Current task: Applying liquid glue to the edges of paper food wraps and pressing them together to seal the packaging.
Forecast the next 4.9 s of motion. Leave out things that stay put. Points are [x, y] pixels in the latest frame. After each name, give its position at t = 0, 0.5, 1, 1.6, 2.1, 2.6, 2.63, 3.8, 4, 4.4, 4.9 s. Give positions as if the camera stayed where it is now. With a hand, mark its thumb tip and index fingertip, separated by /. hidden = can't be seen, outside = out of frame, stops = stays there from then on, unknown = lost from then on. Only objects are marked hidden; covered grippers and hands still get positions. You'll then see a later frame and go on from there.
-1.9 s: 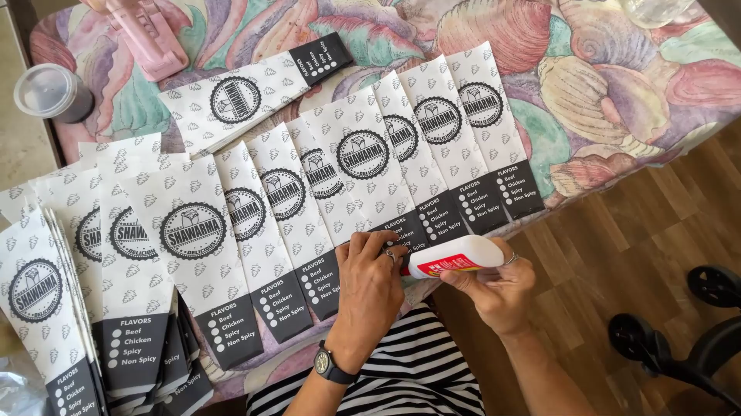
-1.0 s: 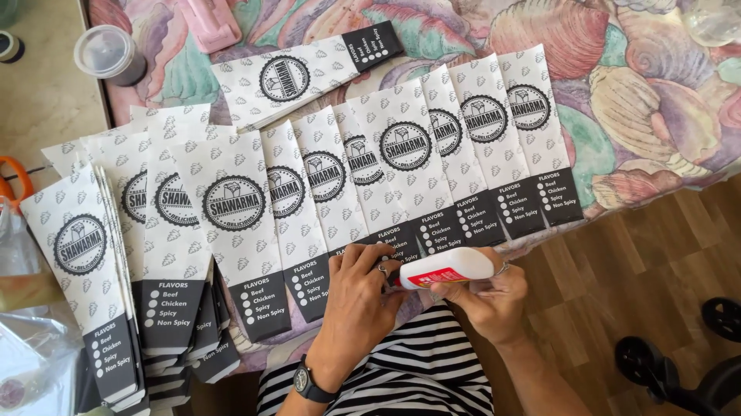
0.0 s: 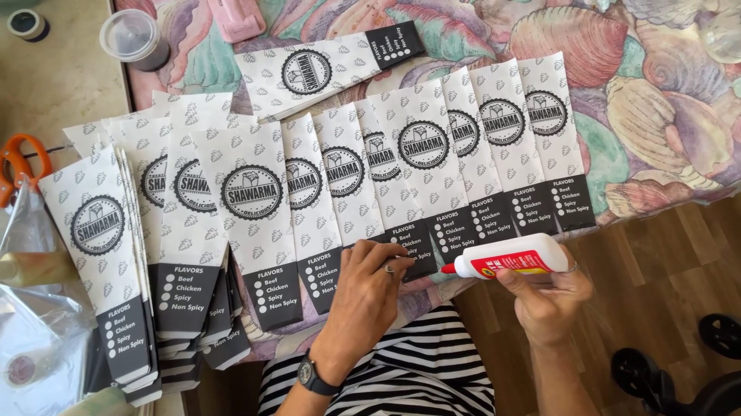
white glue bottle with red label: [512, 259] [427, 275] [454, 271] [465, 268] [372, 287] [397, 282] [391, 284] [310, 305] [303, 307] [331, 302] [355, 288]
left hand: [397, 269]/[411, 260] [374, 303]/[373, 278] [369, 289]/[371, 280] [349, 288]/[364, 272] [328, 317]/[328, 287] [328, 302]/[329, 290] [326, 301]/[329, 290] [277, 335]/[277, 301] [276, 331]/[276, 302] [278, 324]/[279, 303] [258, 324]/[276, 307]
right hand: [502, 268]/[520, 251] [418, 290]/[432, 274] [448, 283]/[463, 265] [461, 277]/[473, 261] [367, 304]/[380, 283] [399, 294]/[415, 266] [392, 297]/[407, 271] [313, 320]/[326, 293] [305, 324]/[316, 293] [332, 317]/[346, 295] [356, 300]/[367, 278]

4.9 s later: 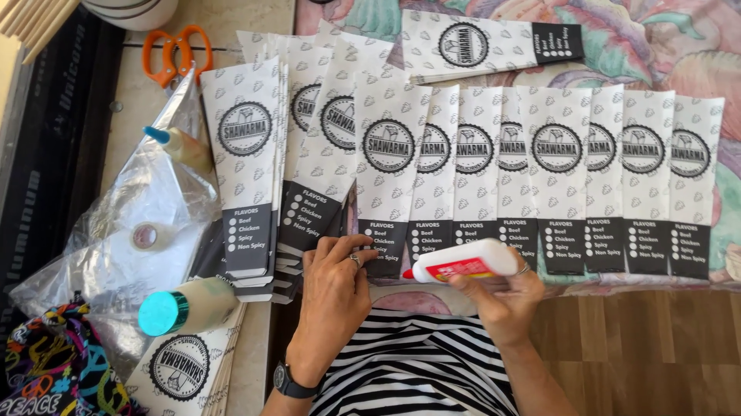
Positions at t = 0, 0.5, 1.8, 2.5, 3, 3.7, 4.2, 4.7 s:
white glue bottle with red label: [465, 262] [736, 273] outside stops
left hand: [354, 268]/[373, 258] [440, 248]/[465, 242] [689, 274]/[667, 274] [658, 269]/[668, 260] [664, 267]/[674, 261] [648, 277]/[667, 264] [644, 272]/[630, 285] [623, 273]/[626, 267]
right hand: [454, 276]/[470, 258] outside [724, 271]/[724, 272] [710, 259]/[736, 259] [701, 258]/[736, 254] [675, 284]/[679, 270] [696, 276]/[685, 276] [676, 259]/[693, 257]

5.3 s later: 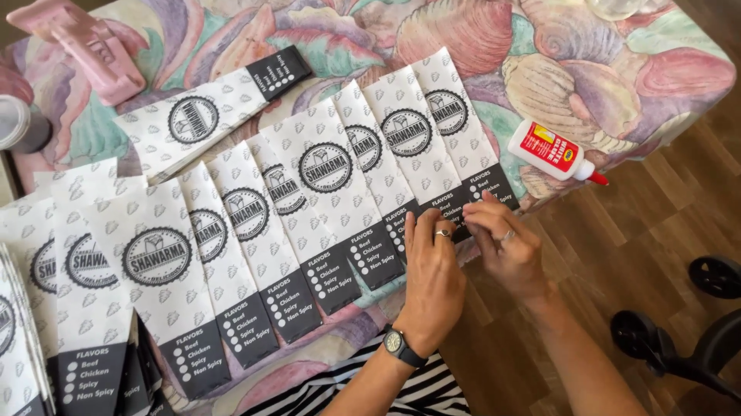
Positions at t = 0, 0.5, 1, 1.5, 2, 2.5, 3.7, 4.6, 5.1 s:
left hand: [447, 247]/[454, 236] [415, 271]/[419, 260] [400, 275]/[404, 286] [410, 259]/[406, 264] [415, 251]/[410, 255] [377, 291]/[379, 280] [371, 282]/[362, 277] [353, 307]/[358, 302] [320, 324]/[329, 318]
right hand: [465, 220]/[462, 218] [447, 260]/[436, 249] [449, 253]/[440, 251] [439, 244]/[441, 241] [433, 244]/[432, 234] [423, 256]/[413, 247] [377, 271]/[381, 255] [409, 255]/[381, 256] [369, 305]/[353, 299]

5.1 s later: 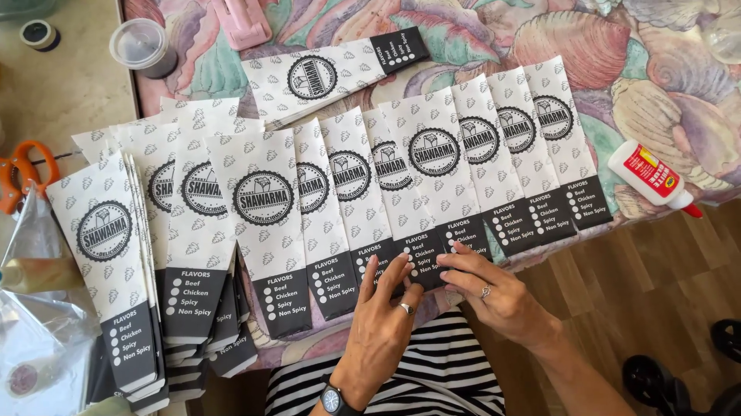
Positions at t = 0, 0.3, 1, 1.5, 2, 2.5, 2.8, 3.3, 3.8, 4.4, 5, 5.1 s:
black and white shawarma paper wrap: [357, 202] [357, 202] [357, 202] [357, 202] [361, 203] [361, 204] [360, 203] [361, 204] [371, 195] stops
left hand: [406, 294]/[416, 290] [408, 291]/[415, 287] [402, 282]/[411, 274] [403, 297]/[405, 285] [372, 310]/[374, 308] [377, 296]/[369, 303] [371, 296]/[367, 294] [366, 295]/[374, 283] [332, 322]/[331, 313] [333, 316]/[332, 315] [321, 311]/[324, 301] [321, 311]/[324, 294]
right hand: [454, 286]/[443, 276] [452, 282]/[445, 277] [443, 271]/[437, 258] [450, 269]/[433, 260] [414, 299]/[402, 289] [401, 285]/[408, 292] [398, 286]/[393, 275] [404, 286]/[393, 275] [361, 316]/[352, 303] [364, 302]/[356, 299] [359, 298]/[353, 292] [361, 300]/[354, 291]

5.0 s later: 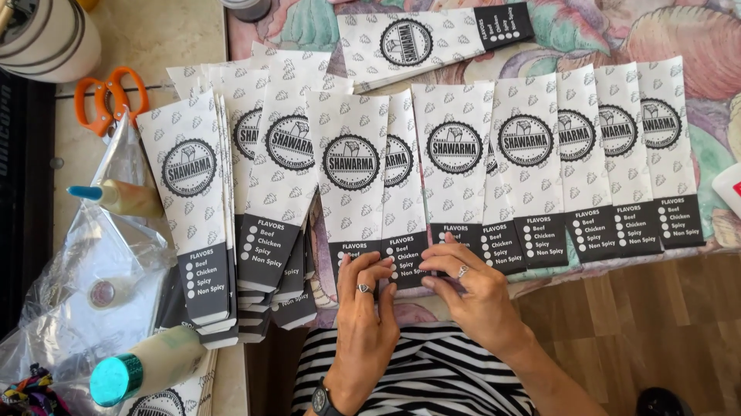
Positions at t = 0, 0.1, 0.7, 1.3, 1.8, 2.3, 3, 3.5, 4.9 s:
black and white shawarma paper wrap: [351, 194] [351, 194] [351, 194] [351, 196] [351, 194] [354, 193] [354, 195] [355, 206] [380, 195]
left hand: [386, 283]/[391, 274] [385, 283]/[392, 267] [348, 312]/[352, 287] [358, 311]/[357, 307] [359, 291]/[349, 297] [353, 282]/[350, 273] [357, 293]/[350, 270] [368, 323]/[373, 313] [355, 313]/[362, 332]
right hand: [424, 277]/[420, 270] [426, 279]/[421, 269] [440, 269]/[426, 258] [393, 301]/[386, 293] [385, 283]/[390, 288] [384, 282]/[384, 281] [376, 287]/[383, 280] [396, 316]/[397, 306] [395, 314]/[386, 307]

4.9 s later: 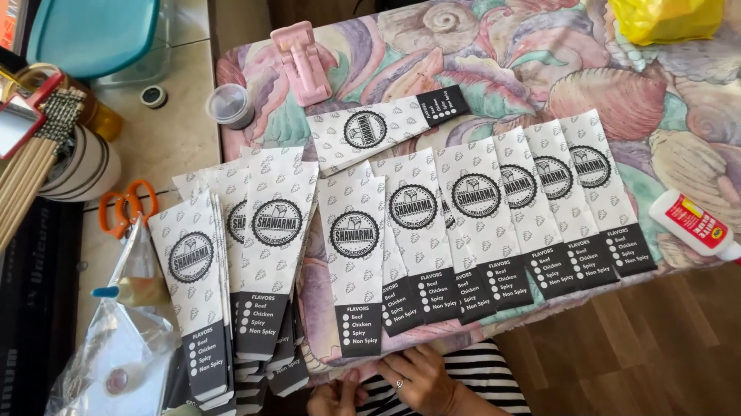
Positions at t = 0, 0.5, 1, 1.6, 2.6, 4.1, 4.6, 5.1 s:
left hand: [354, 371]/[363, 390] [347, 390]/[352, 407] unknown
right hand: [383, 369]/[376, 362] [436, 361]/[421, 363] [550, 272]/[551, 259] [481, 309]/[478, 305] [608, 275]/[609, 266] [530, 295]/[535, 282] [529, 296]/[519, 287] [530, 298]/[520, 288]

